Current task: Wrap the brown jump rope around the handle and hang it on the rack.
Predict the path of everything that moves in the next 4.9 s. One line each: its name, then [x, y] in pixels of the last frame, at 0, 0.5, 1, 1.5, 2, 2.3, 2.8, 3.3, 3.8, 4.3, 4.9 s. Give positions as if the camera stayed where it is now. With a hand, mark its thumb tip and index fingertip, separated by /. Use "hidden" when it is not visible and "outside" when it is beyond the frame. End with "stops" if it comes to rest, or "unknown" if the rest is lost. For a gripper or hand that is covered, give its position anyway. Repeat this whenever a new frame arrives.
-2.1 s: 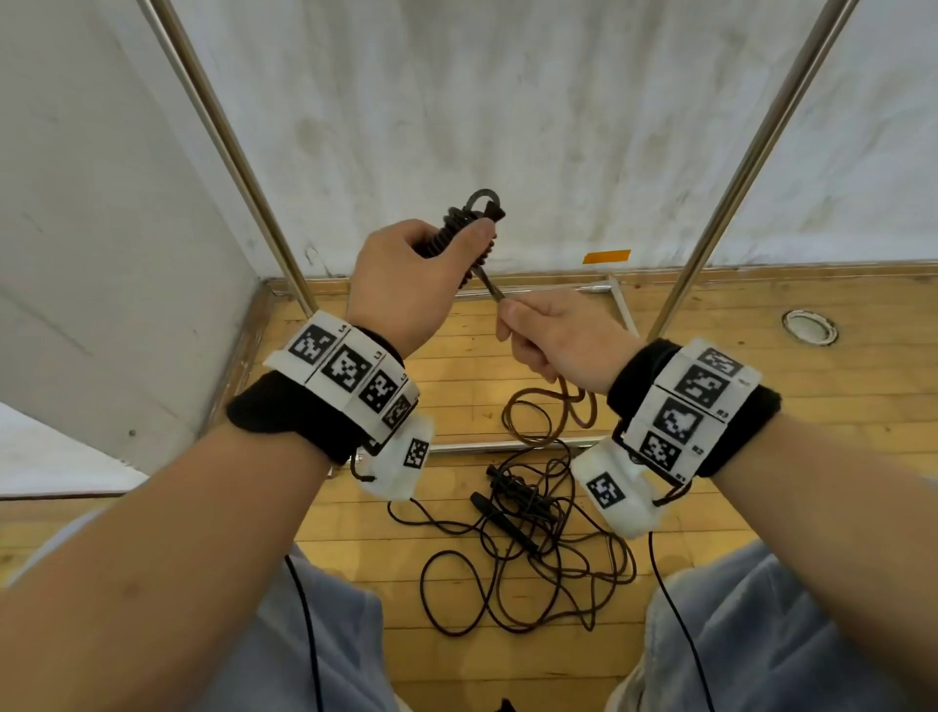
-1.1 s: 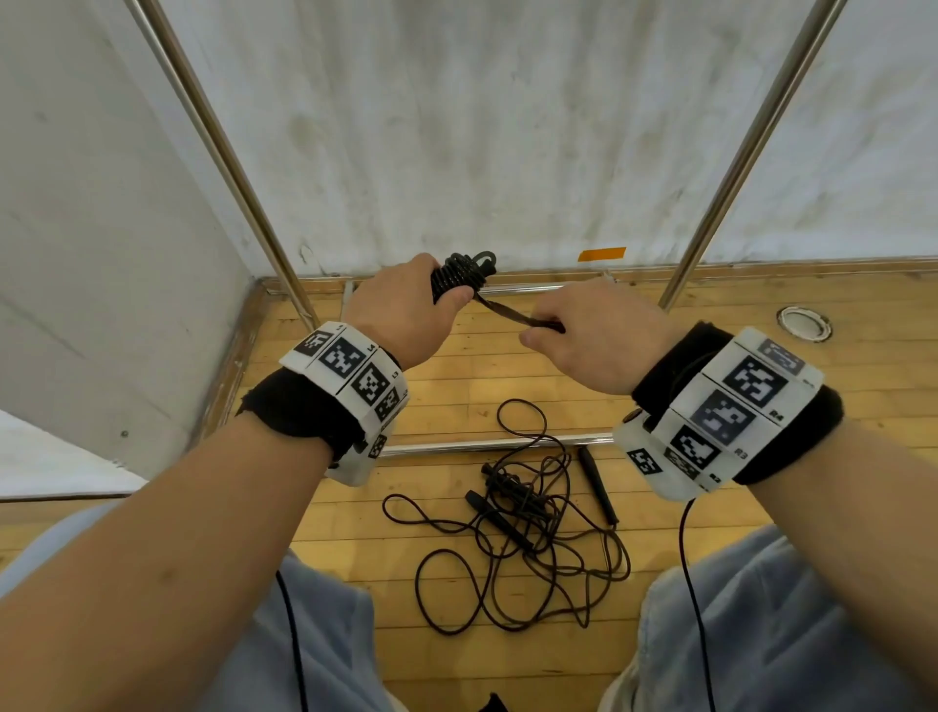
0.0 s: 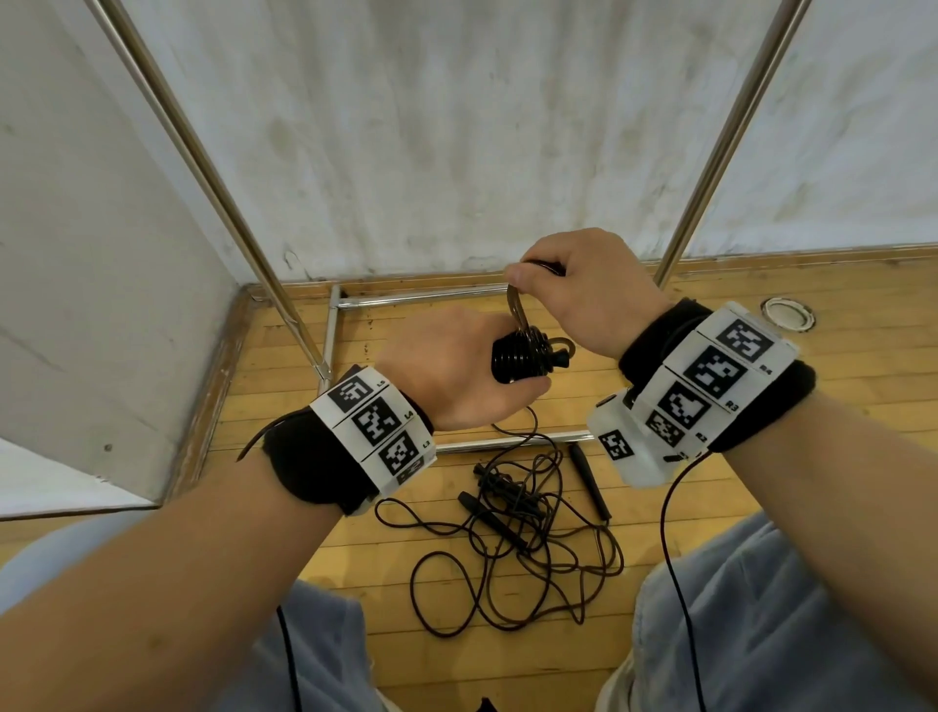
brown jump rope: [522, 354] [526, 335] [469, 263] [362, 207] [361, 197] [379, 199] [453, 245] [423, 257] [432, 269] [508, 321] [514, 327]
left hand: [552, 374]/[513, 362] [569, 352]/[518, 352] [483, 263]/[470, 283] [378, 200]/[362, 208] [378, 185]/[356, 196] [397, 194]/[366, 190] [468, 242]/[461, 237] [439, 261]/[412, 247] [451, 277]/[422, 264] [511, 318]/[487, 331] [555, 359]/[507, 325]
right hand: [507, 257]/[518, 290] [506, 254]/[524, 299] [495, 269]/[485, 303] [508, 273]/[529, 310] [564, 280]/[558, 296] [547, 320]/[539, 328] [457, 305]/[468, 276] [484, 281]/[523, 326] [498, 273]/[510, 303] [511, 246]/[529, 286] [495, 251]/[520, 295]

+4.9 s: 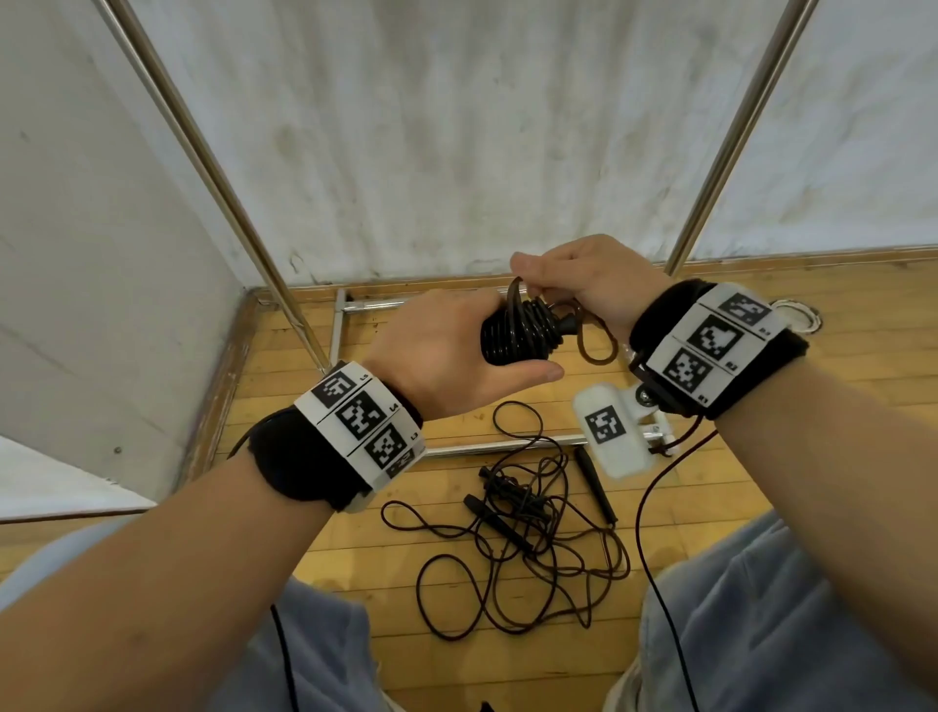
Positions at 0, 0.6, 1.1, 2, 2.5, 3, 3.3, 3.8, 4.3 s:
brown jump rope: [522, 330] [466, 252] [483, 296] [479, 274] [472, 275] [472, 279] [467, 276] [472, 280] [475, 265]
left hand: [563, 362]/[514, 329] [505, 251]/[449, 239] [509, 307]/[480, 267] [501, 293]/[479, 243] [492, 265]/[483, 234] [487, 266]/[472, 238] [480, 266]/[456, 236] [509, 298]/[471, 244] [501, 268]/[473, 226]
right hand: [503, 256]/[528, 299] [476, 288]/[464, 315] [510, 309]/[510, 327] [509, 289]/[503, 260] [517, 275]/[500, 281] [503, 278]/[490, 288] [496, 296]/[479, 300] [479, 281]/[494, 296] [509, 251]/[505, 248]

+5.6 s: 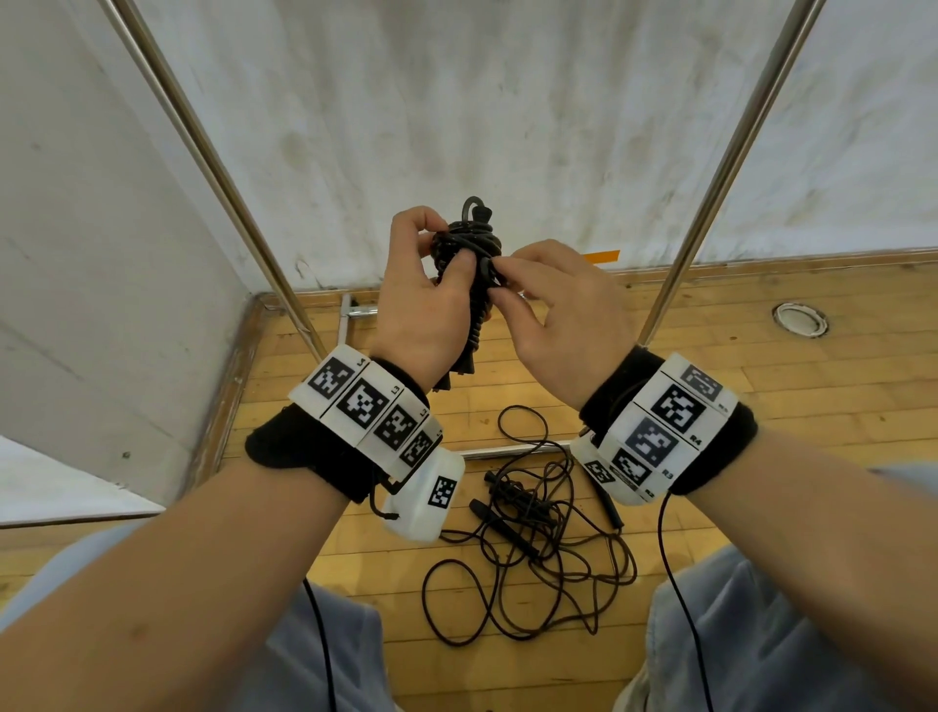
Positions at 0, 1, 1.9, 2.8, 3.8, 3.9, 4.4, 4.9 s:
brown jump rope: [469, 267] [481, 273] [483, 286] [478, 268] [474, 253] [477, 247] [489, 247] [473, 263]
left hand: [463, 250]/[453, 225] [483, 258]/[470, 241] [492, 272]/[494, 248] [483, 258]/[474, 237] [479, 257]/[482, 220] [491, 257]/[485, 208] [500, 258]/[492, 201] [499, 227]/[496, 245]
right hand: [496, 286]/[490, 264] [495, 276]/[500, 248] [499, 288]/[506, 271] [497, 272]/[496, 258] [505, 260]/[492, 260] [504, 251]/[493, 266] [524, 253]/[531, 273] [522, 260]/[517, 279]

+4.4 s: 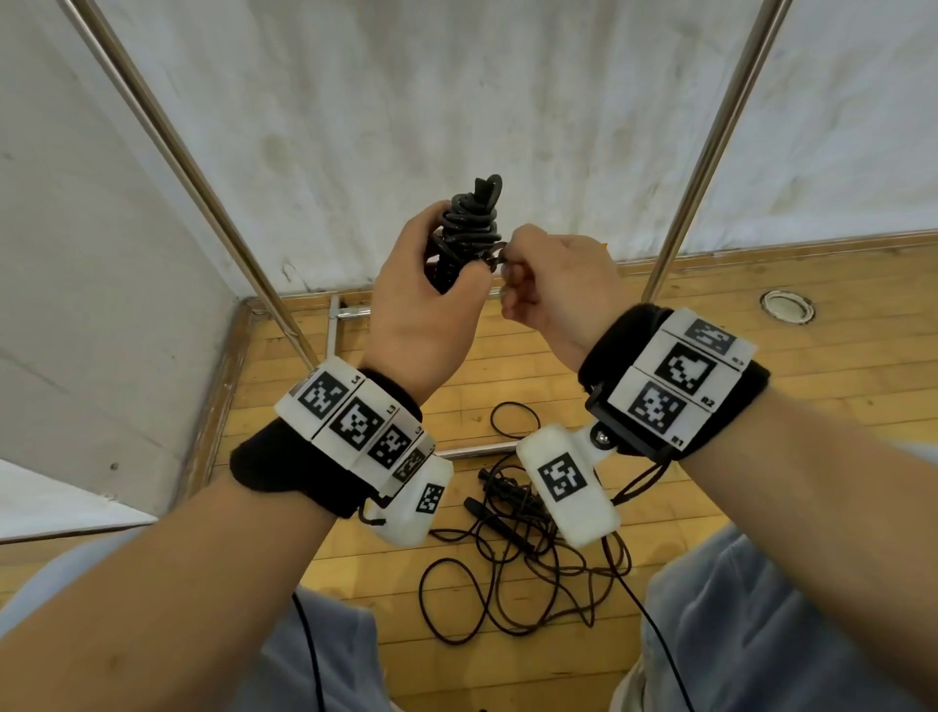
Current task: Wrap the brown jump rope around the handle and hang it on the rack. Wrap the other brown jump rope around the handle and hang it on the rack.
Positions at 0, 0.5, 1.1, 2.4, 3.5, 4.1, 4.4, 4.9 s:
brown jump rope: [466, 245] [452, 261] [458, 282] [465, 310] [514, 120] hidden hidden hidden
left hand: [478, 256]/[467, 199] [475, 225]/[474, 243] [485, 251]/[481, 251] [493, 261]/[491, 273] [530, 31]/[552, 25] unknown
right hand: [503, 250]/[509, 270] [501, 258]/[496, 277] [501, 254]/[490, 274] [532, 243]/[517, 264] outside unknown

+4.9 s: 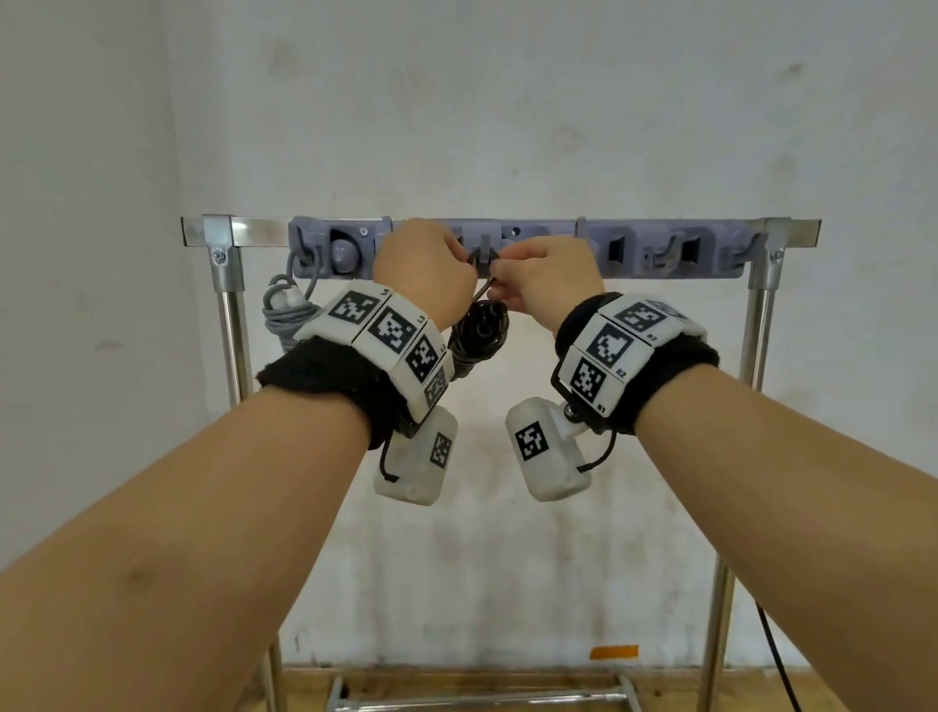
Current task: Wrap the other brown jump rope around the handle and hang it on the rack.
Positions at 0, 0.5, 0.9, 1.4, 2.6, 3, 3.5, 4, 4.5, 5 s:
brown jump rope: [481, 329] [485, 361] hidden hidden hidden hidden hidden hidden hidden hidden
left hand: [462, 258]/[474, 263] [506, 491]/[503, 477] outside outside outside [480, 711]/outside outside outside outside outside
right hand: [498, 267]/[494, 260] [544, 477]/[531, 485] outside outside [520, 684]/[509, 701] outside outside [634, 669]/[614, 692] outside outside

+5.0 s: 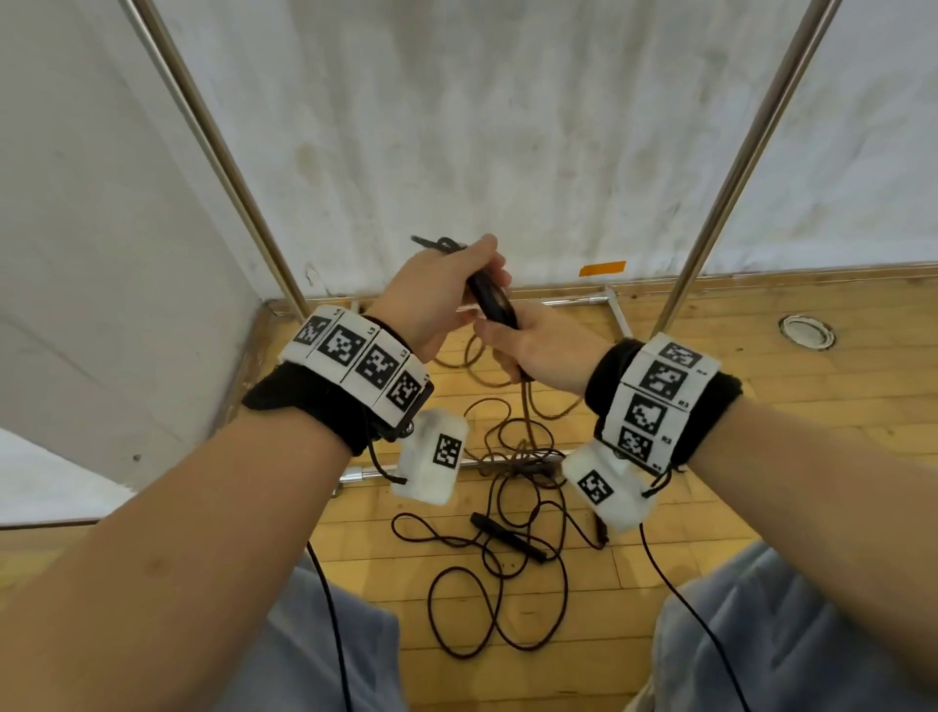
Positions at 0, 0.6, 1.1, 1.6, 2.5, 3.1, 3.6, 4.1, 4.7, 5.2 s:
brown jump rope: [501, 330] [492, 327] [525, 347] [497, 370] [493, 338] [492, 346] [505, 366] [475, 359] [496, 371] [484, 375]
left hand: [493, 238]/[505, 265] [430, 202]/[393, 266] [538, 343]/[533, 358] [492, 242]/[494, 274] [464, 271]/[427, 280] [467, 230]/[465, 268] [528, 300]/[526, 305] [434, 218]/[419, 264] [505, 283]/[502, 246] [450, 223]/[438, 254]
right hand: [469, 319]/[486, 343] [519, 312]/[521, 340] [596, 193]/[594, 198] [493, 337]/[480, 337] [534, 286]/[541, 321] [544, 354]/[560, 361] [515, 340]/[541, 357] [539, 357]/[536, 346] [523, 343]/[524, 346] [554, 286]/[543, 282]

